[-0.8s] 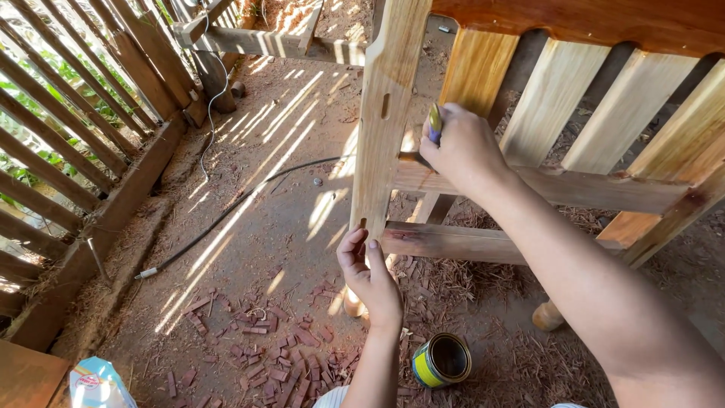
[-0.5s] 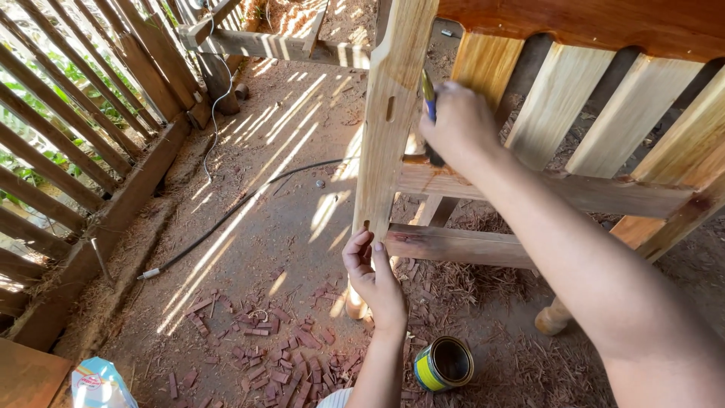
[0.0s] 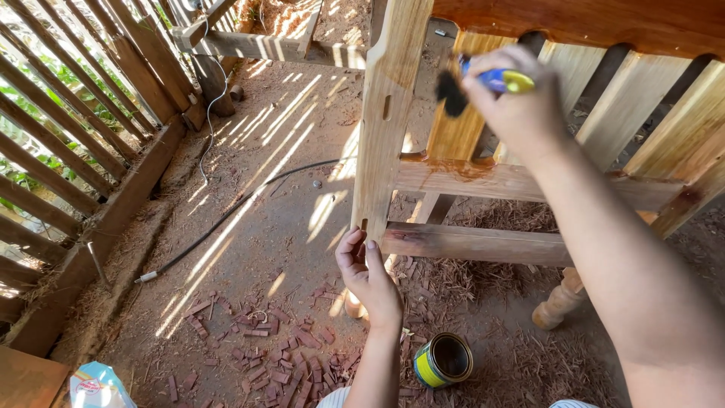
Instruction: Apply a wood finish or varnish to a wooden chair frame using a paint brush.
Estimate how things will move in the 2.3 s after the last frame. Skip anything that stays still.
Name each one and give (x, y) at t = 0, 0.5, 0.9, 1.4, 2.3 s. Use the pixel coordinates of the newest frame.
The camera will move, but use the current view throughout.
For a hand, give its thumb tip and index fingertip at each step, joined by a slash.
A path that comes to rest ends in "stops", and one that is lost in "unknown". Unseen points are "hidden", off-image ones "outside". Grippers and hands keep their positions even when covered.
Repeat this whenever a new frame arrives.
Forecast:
blue and yellow paint brush: (487, 82) (468, 170) (512, 109) (514, 133) (496, 300)
left hand: (371, 244)/(359, 232) (370, 243)/(361, 231) (370, 243)/(358, 234) (365, 240)/(376, 243) (339, 253)/(353, 262)
right hand: (467, 83)/(476, 81) (461, 177)/(461, 177) (492, 109)/(496, 108) (502, 135)/(506, 135) (484, 304)/(487, 303)

